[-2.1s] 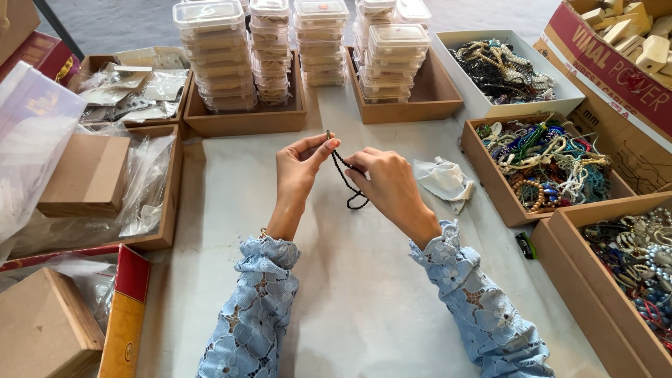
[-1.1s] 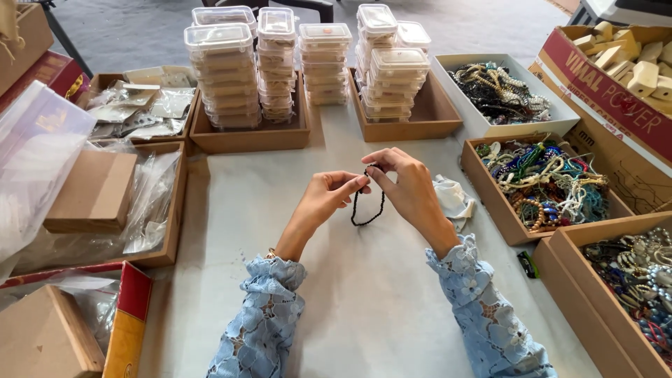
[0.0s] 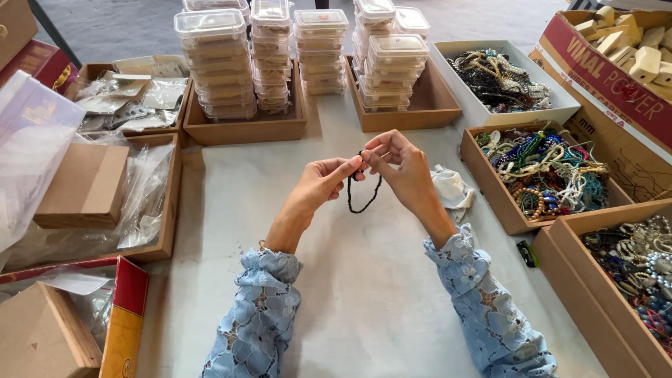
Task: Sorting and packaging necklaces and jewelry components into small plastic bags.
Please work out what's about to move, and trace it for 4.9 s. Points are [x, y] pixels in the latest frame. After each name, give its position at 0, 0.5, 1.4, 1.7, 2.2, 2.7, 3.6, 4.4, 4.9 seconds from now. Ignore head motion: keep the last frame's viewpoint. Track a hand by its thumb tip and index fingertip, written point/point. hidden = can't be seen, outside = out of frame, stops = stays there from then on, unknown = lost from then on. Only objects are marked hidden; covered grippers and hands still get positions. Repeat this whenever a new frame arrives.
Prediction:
black beaded necklace: [362, 184] [339, 178] [360, 181] [365, 179] [359, 175] [344, 172] [342, 168] [359, 175] [363, 177]
left hand: [356, 157]/[366, 169] [336, 141]/[346, 146] [354, 167]/[355, 167] [362, 169]/[367, 177] [356, 155]/[366, 169] [333, 139]/[348, 148] [335, 140]/[344, 150] [354, 158]/[361, 173] [366, 167]/[369, 181]
right hand: [367, 153]/[368, 146] [345, 177]/[339, 167] [365, 168]/[358, 153] [369, 161]/[362, 149] [373, 155]/[362, 144] [353, 171]/[347, 157] [368, 176]/[347, 169] [367, 164]/[358, 156] [370, 162]/[369, 153]

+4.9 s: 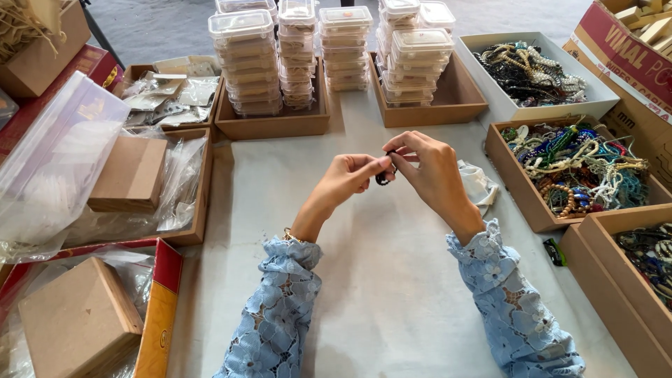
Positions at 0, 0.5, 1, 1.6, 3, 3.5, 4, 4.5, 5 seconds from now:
black beaded necklace: [384, 170] [367, 154] [358, 149] [374, 152] [368, 151] [369, 157] stops
left hand: [387, 160]/[390, 174] [360, 132]/[372, 142] [344, 130]/[355, 138] [369, 138]/[375, 153] [381, 160]/[372, 150] [382, 162]/[369, 157] [381, 169]/[375, 161] [377, 162]/[373, 157] [379, 162]/[375, 157]
right hand: [392, 155]/[390, 146] [381, 159]/[388, 146] [373, 184]/[377, 168] [396, 144]/[394, 147] [383, 155]/[383, 147] [379, 162]/[382, 150] [383, 163]/[382, 139] [384, 160]/[377, 148] [386, 158]/[381, 147]

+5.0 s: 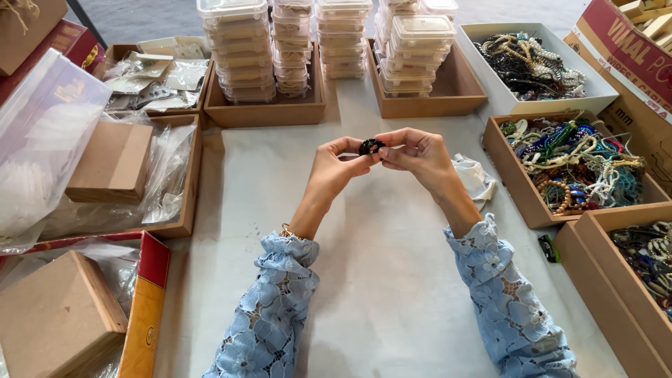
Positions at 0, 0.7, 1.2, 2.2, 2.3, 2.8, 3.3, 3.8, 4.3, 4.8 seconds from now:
black beaded necklace: [371, 148] [375, 170] [374, 198] [372, 196] [372, 198] [371, 195] [370, 204] stops
left hand: [378, 153]/[373, 148] [371, 168]/[366, 159] [370, 200]/[366, 188] [362, 198]/[366, 184] [361, 199]/[364, 182] [364, 203]/[363, 187] [371, 180]/[361, 156] [388, 377]/[387, 326] outside outside
right hand: [386, 149]/[380, 138] [385, 162]/[380, 155] [380, 194]/[377, 188] [385, 201]/[380, 192] [386, 201]/[379, 189] [382, 204]/[375, 185] [380, 194]/[377, 178] [337, 212]/[334, 201] [268, 334]/[253, 316] [269, 307]/[266, 300]

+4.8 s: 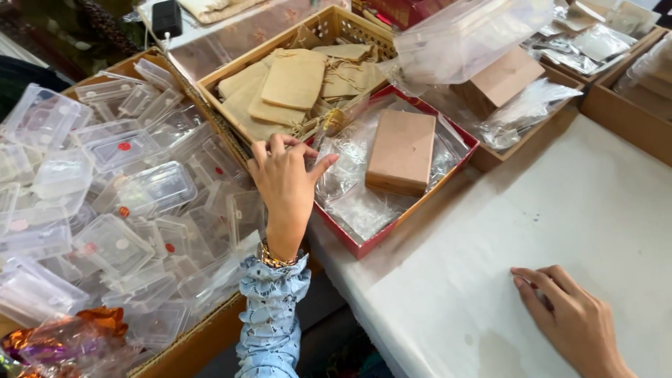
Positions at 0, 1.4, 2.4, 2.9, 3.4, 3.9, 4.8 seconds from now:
left hand: [334, 158]/[311, 158] outside outside outside outside outside outside
right hand: [518, 284]/[519, 277] outside outside outside outside outside outside

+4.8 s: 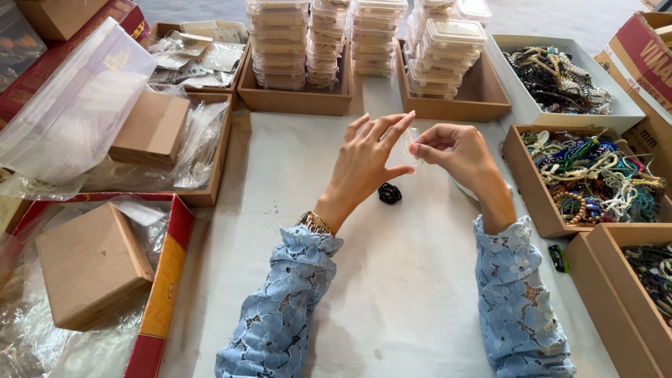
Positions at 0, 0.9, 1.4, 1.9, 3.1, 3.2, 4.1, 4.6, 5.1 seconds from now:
small clear zip bag: [402, 152] [407, 155] [406, 164] [399, 167] [399, 171] [399, 169] [397, 170] [369, 146] [371, 150]
left hand: [413, 173]/[413, 112] [410, 177]/[408, 120] [414, 185]/[408, 134] [414, 189]/[408, 144] [414, 196]/[413, 142] [417, 192]/[415, 145] [413, 195]/[403, 152] [389, 163]/[369, 129] [390, 166]/[369, 133]
right hand: [414, 147]/[417, 147] [414, 153]/[411, 146] [411, 162]/[412, 153] [411, 170]/[412, 162] [408, 174]/[400, 167] [406, 174]/[400, 166] [409, 170]/[407, 171] [402, 169]/[398, 151] [389, 209]/[378, 190]

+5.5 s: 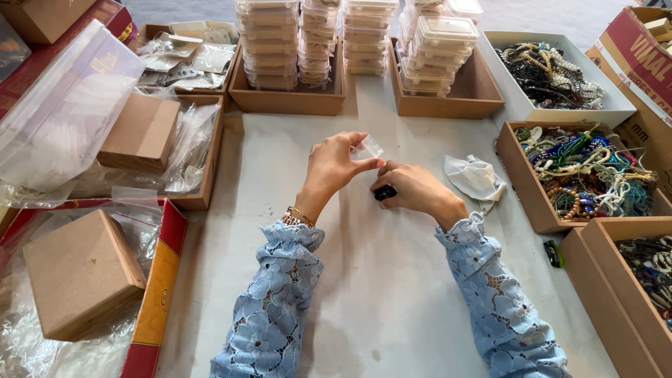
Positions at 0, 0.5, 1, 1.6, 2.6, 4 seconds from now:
black beaded necklace: [384, 192] [384, 191] [385, 188] [385, 187] [406, 167] [392, 163]
small clear zip bag: [365, 149] [366, 151] [367, 153] [365, 153] [380, 173] [386, 161]
left hand: [386, 165]/[364, 134] [386, 168]/[365, 136] [386, 168]/[364, 138] [385, 167]/[364, 140] [391, 193]/[380, 159] [407, 178]/[389, 146]
right hand: [385, 206]/[374, 189] [389, 201]/[376, 188] [393, 199]/[377, 185] [389, 193]/[380, 181] [408, 177]/[400, 160] [424, 137]/[426, 129]

